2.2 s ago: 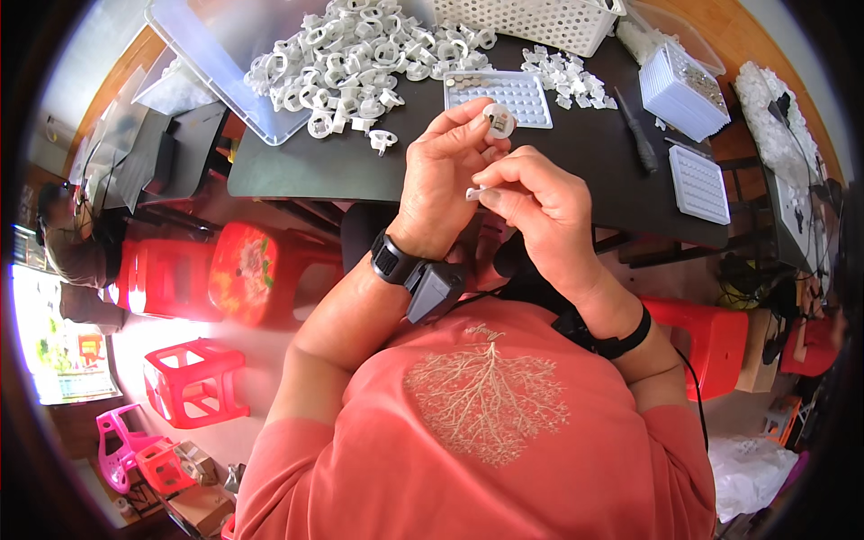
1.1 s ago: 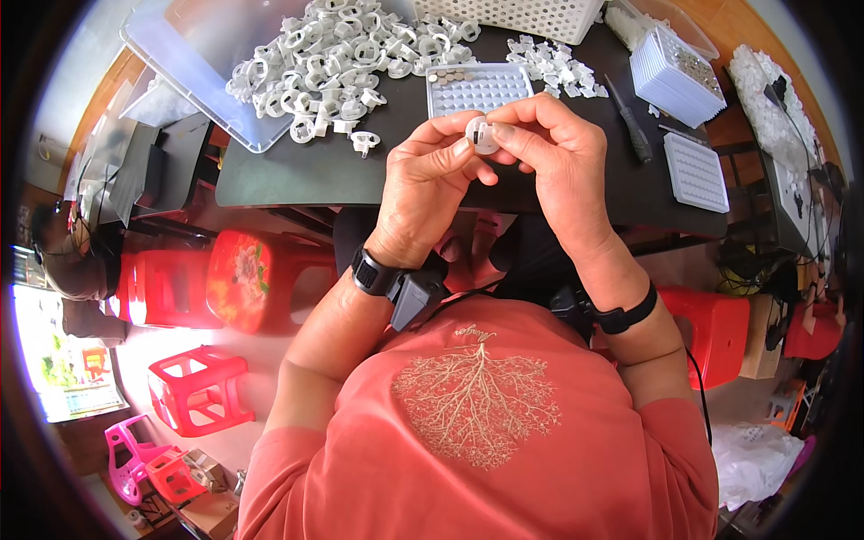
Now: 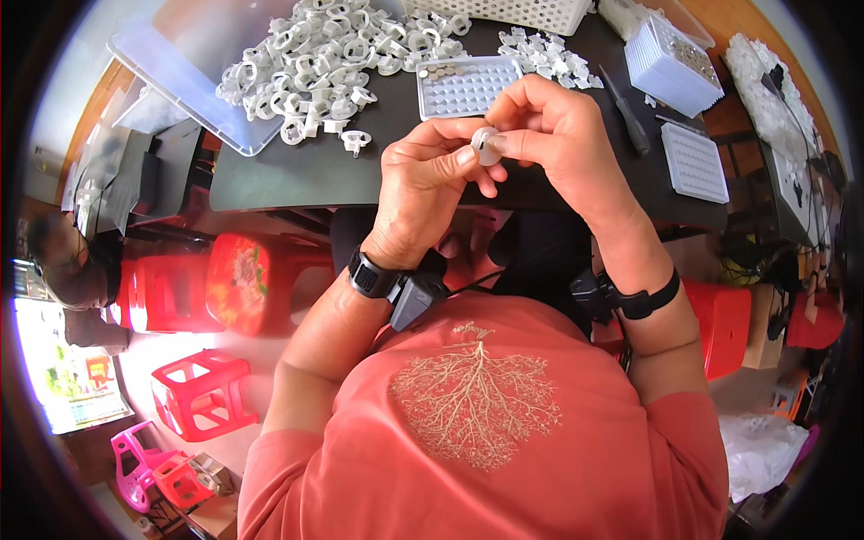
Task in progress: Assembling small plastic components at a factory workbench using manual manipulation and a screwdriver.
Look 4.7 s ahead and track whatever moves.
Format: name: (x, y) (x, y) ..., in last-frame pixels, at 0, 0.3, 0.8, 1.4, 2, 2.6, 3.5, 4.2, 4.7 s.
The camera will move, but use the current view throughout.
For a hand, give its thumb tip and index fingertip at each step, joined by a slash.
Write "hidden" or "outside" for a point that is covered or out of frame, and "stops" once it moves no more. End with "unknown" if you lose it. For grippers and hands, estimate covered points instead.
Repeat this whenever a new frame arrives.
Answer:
round translucent plastic housing: (487, 144) (482, 138) (483, 144) (499, 148) (486, 148) (452, 140) (466, 159) stops
left hand: (471, 147)/(484, 127) (465, 137)/(479, 123) (465, 146)/(477, 125) (480, 135)/(493, 135) (473, 147)/(484, 134) (429, 121)/(457, 120) (463, 156)/(481, 149) stops
right hand: (493, 134)/(497, 128) (486, 134)/(482, 125) (491, 147)/(496, 142) (515, 142)/(515, 144) (497, 145)/(506, 152) (608, 41)/(602, 35) (579, 0)/(585, 7) outside/(584, 12) (580, 6)/(587, 11)

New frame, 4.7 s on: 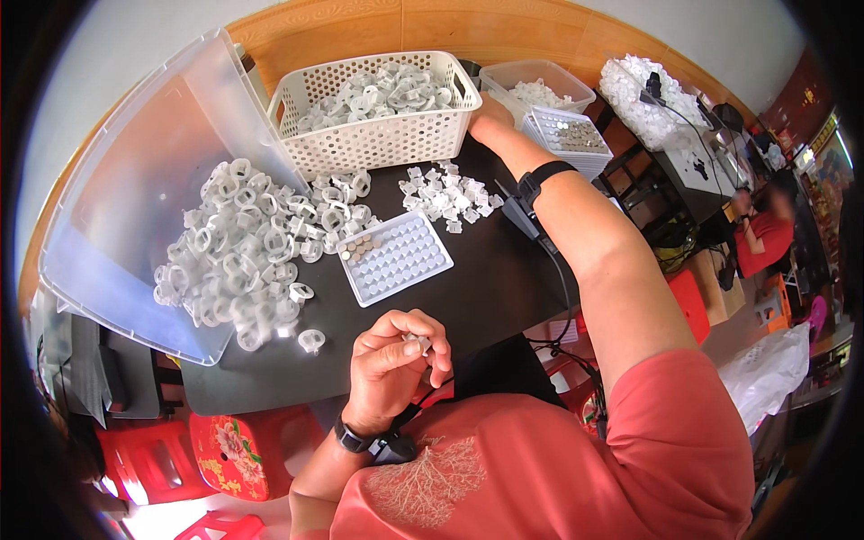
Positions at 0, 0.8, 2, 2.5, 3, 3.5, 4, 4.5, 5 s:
round translucent plastic housing: (419, 343) (420, 342) (421, 333) (418, 338) (419, 335) (419, 331) (409, 326) (415, 322) (451, 286)
white round plastic housing: hidden (476, 145) (483, 139) (464, 237) (445, 264) (452, 256) (446, 271) (461, 261) (486, 240)
white round plastic housing: hidden hidden (495, 152) (475, 267) (457, 296) (438, 298) (426, 297) (434, 290) (469, 262)
left hand: (417, 343)/(425, 332) (417, 342)/(428, 331) (410, 324)/(425, 311) (425, 310)/(420, 288) (453, 300)/(440, 297) (423, 300)/(420, 310) (404, 295)/(410, 296) (407, 288)/(419, 289) (455, 255)/(469, 247)
right hand: (462, 109)/(469, 109) (465, 125)/(467, 123) (499, 135)/(498, 138) (471, 244)/(457, 240) (456, 270)/(439, 265) (461, 261)/(445, 267) (457, 275)/(442, 272) (472, 263)/(456, 260) (501, 243)/(488, 239)

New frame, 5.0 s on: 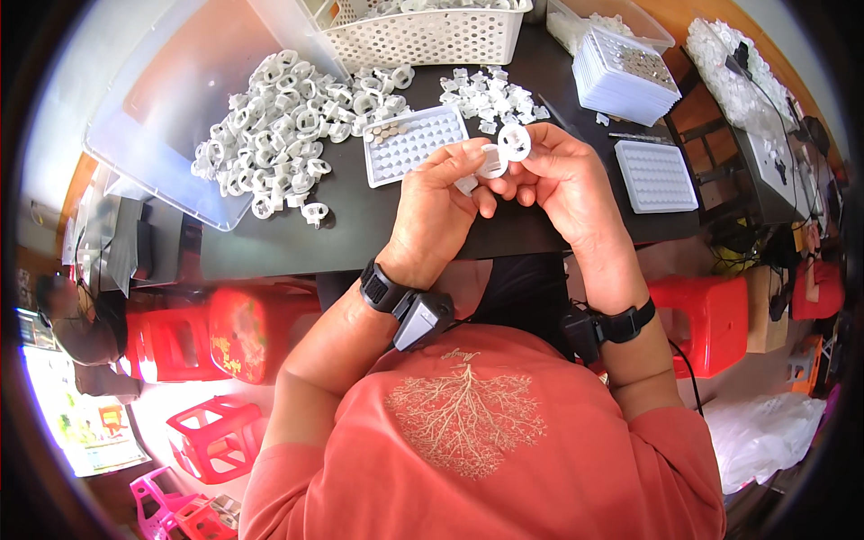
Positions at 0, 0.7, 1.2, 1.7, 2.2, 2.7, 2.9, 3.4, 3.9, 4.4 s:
round translucent plastic housing: (466, 182) (472, 178) (452, 210) (437, 225) (428, 235) (425, 237) (424, 235) (422, 233) (425, 234) (422, 241)
white round plastic housing: (513, 142) (551, 134) (506, 171) (481, 181) (466, 206) (461, 203) (453, 199) stops
white round plastic housing: (490, 161) (503, 135) hidden hidden hidden hidden hidden hidden hidden hidden
left hand: (474, 149)/(494, 147) (487, 140)/(488, 124) (480, 168)/(485, 163) (458, 180)/(468, 175) (446, 187)/(459, 182) (447, 198)/(455, 197) (437, 190)/(444, 189) (438, 188)/(449, 185) (440, 190)/(451, 183) (440, 196)/(461, 184)
right hand: (529, 148)/(516, 141) (555, 144)/(543, 140) (519, 173)/(499, 181) (496, 179)/(477, 192) (488, 182)/(479, 205) (475, 180)/(467, 203) (477, 182)/(477, 170) (478, 181)/(467, 180) (476, 192)/(472, 183) (476, 191)/(471, 182)

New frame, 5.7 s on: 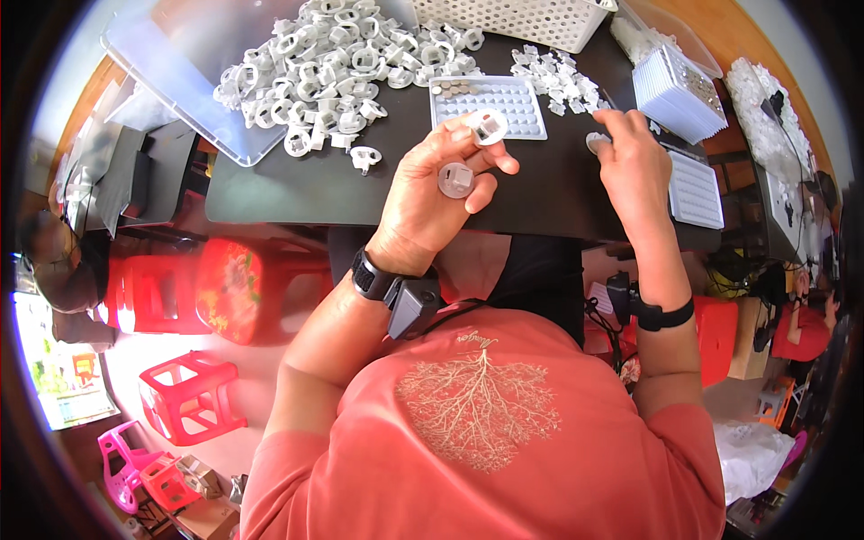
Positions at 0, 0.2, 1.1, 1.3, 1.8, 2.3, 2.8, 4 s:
round translucent plastic housing: (455, 180) (457, 179) (444, 189) (441, 190) (431, 193) (436, 192) (389, 247) hidden
white round plastic housing: (487, 127) (491, 127) (482, 145) (480, 143) (472, 153) (480, 159) (423, 229) hidden
left hand: (459, 129)/(488, 126) (465, 130)/(491, 125) (453, 145)/(474, 136) (454, 145)/(477, 134) (449, 151)/(469, 143) (459, 145)/(478, 145) (386, 211)/(431, 216) (313, 223)/(323, 212)
right hand: (601, 139)/(600, 127) (553, 154)/(555, 139) (493, 158)/(484, 126) (498, 150)/(488, 122) (518, 122)/(511, 106) (489, 100)/(491, 94) (528, 137)/(522, 133) (543, 217)/(539, 204)

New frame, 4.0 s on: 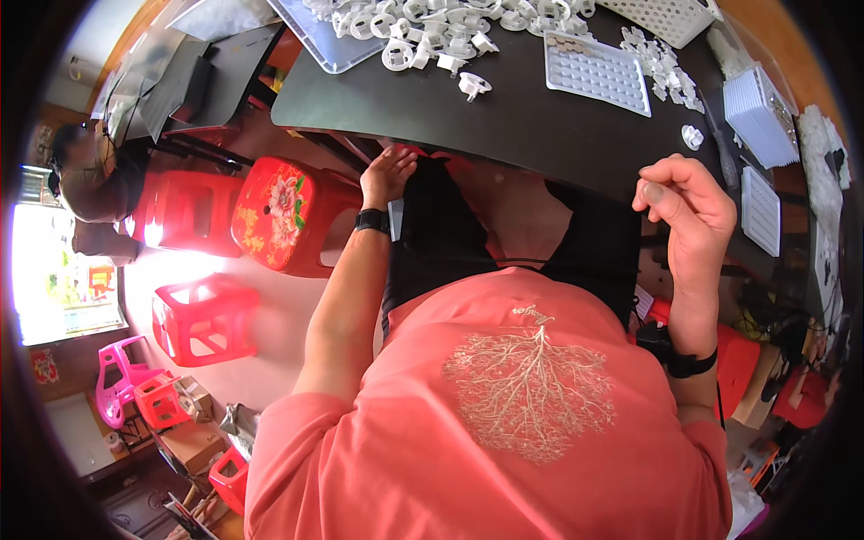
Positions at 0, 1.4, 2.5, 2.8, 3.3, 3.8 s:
left hand: (369, 160)/(381, 151) (352, 252)/(331, 240) (359, 258)/(359, 253) (354, 239)/(368, 239) (332, 263)/(353, 270) (338, 239)/(352, 247)
right hand: (644, 183)/(642, 170) (502, 239)/(498, 232) (498, 184)/(500, 184) (509, 173)/(511, 173) (534, 209)/(537, 206) (502, 203)/(502, 200)

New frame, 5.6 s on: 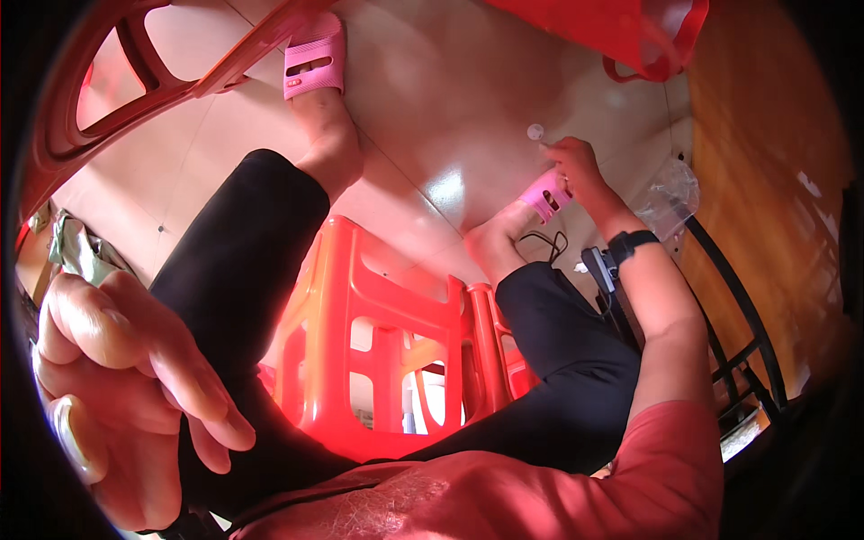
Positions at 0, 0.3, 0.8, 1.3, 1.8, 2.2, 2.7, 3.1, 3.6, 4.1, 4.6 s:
small whitish plastic part: (536, 131) (549, 142) (585, 173) (674, 276) hidden hidden hidden hidden hidden outside outside
red plastic stool: (378, 344) (378, 344) (378, 344) (378, 344) (378, 344) (399, 404) (404, 354) (484, 318) (540, 514) (540, 514) hidden
left hand: (126, 486)/(131, 459) (168, 141)/(274, 156) (92, 401)/(149, 343) (126, 360)/(174, 341) (305, 413)/(322, 370) (442, 407)/(444, 391) (397, 383)/(386, 385) (446, 315)/(435, 306) (575, 289)/(557, 274) (651, 452)/(661, 423) (583, 499)/(599, 475)
right hand: (531, 144)/(540, 148) (517, 119)/(535, 127) (663, 72)/(666, 86) (703, 198)/(661, 205) outside/(607, 526) outside outside unknown

